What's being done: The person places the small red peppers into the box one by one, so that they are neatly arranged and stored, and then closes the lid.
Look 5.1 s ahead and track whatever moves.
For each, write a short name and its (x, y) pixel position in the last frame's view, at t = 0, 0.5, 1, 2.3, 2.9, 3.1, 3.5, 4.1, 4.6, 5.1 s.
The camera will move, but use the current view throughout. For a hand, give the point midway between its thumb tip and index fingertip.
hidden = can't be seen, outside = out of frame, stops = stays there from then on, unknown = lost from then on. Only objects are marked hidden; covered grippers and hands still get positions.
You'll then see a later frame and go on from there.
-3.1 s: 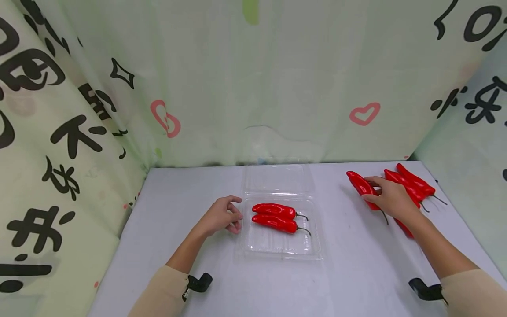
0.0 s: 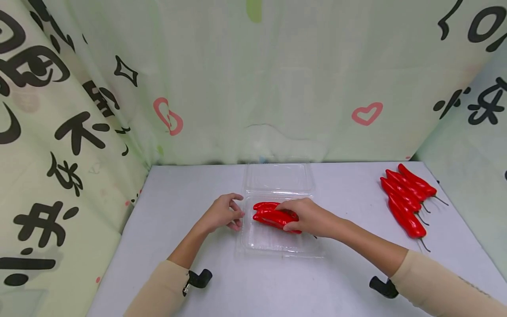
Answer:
small red pepper: (280, 219) (276, 225) (276, 230) stops
right hand: (286, 219) (283, 226) (282, 229) (282, 233) (282, 233) (281, 233) (282, 233) (283, 233) (285, 231) (300, 222)

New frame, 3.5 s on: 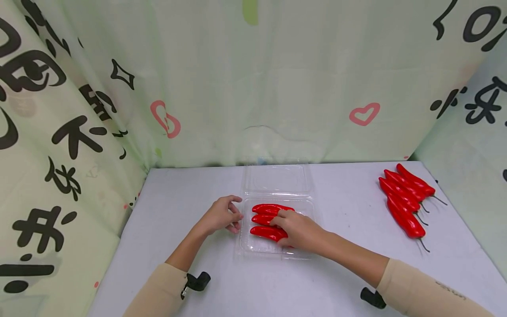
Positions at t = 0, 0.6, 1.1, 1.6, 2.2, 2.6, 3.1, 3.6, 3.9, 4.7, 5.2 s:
right hand: (281, 234) (282, 234) (284, 232) (299, 224) (334, 208) (357, 206) (382, 208) (404, 211) (409, 214) stops

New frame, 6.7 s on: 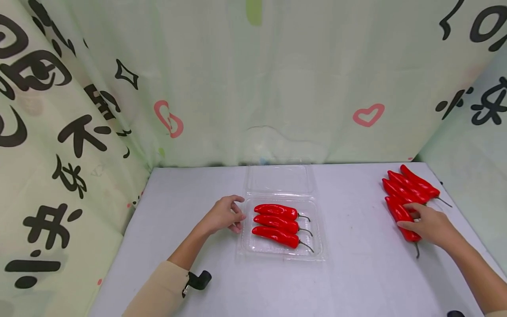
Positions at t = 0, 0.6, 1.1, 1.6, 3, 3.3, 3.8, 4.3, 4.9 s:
small red pepper: (402, 219) (400, 218) (395, 212) (379, 210) (316, 202) (303, 206) (285, 217) (274, 227) (271, 238)
right hand: (408, 217) (405, 216) (399, 211) (381, 208) (319, 202) (305, 206) (291, 218) (281, 229) (276, 238)

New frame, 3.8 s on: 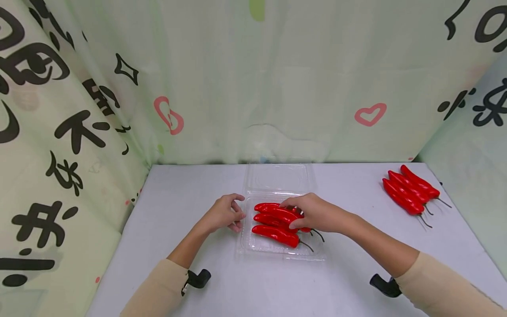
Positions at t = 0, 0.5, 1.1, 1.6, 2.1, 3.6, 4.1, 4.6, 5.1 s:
small red pepper: (286, 217) (275, 226) (271, 237) (270, 240) (269, 241) stops
right hand: (291, 217) (281, 228) (276, 238) (276, 240) stops

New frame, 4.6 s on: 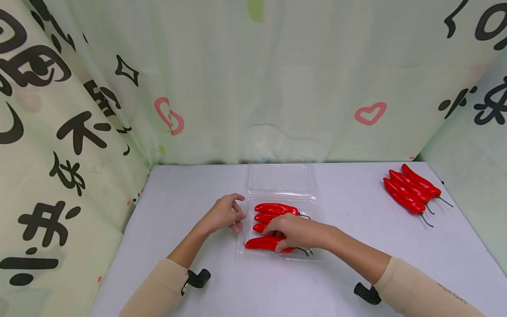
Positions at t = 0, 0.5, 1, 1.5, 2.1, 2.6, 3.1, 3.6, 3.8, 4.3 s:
right hand: (276, 242) (275, 243) (278, 241) (298, 241) (305, 244) (305, 245) (307, 239) (317, 222) (326, 215) (353, 201)

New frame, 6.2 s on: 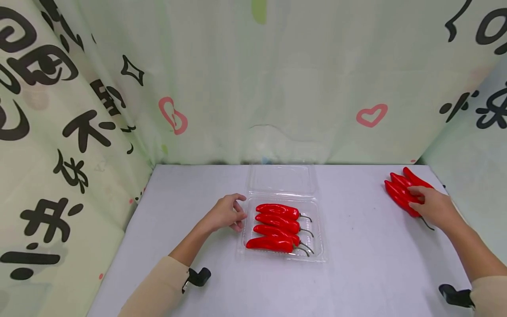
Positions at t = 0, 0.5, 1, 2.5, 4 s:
small red pepper: (403, 199) (402, 199) (402, 198) (397, 198) (358, 188)
right hand: (415, 201) (413, 201) (413, 202) (407, 202) (367, 192)

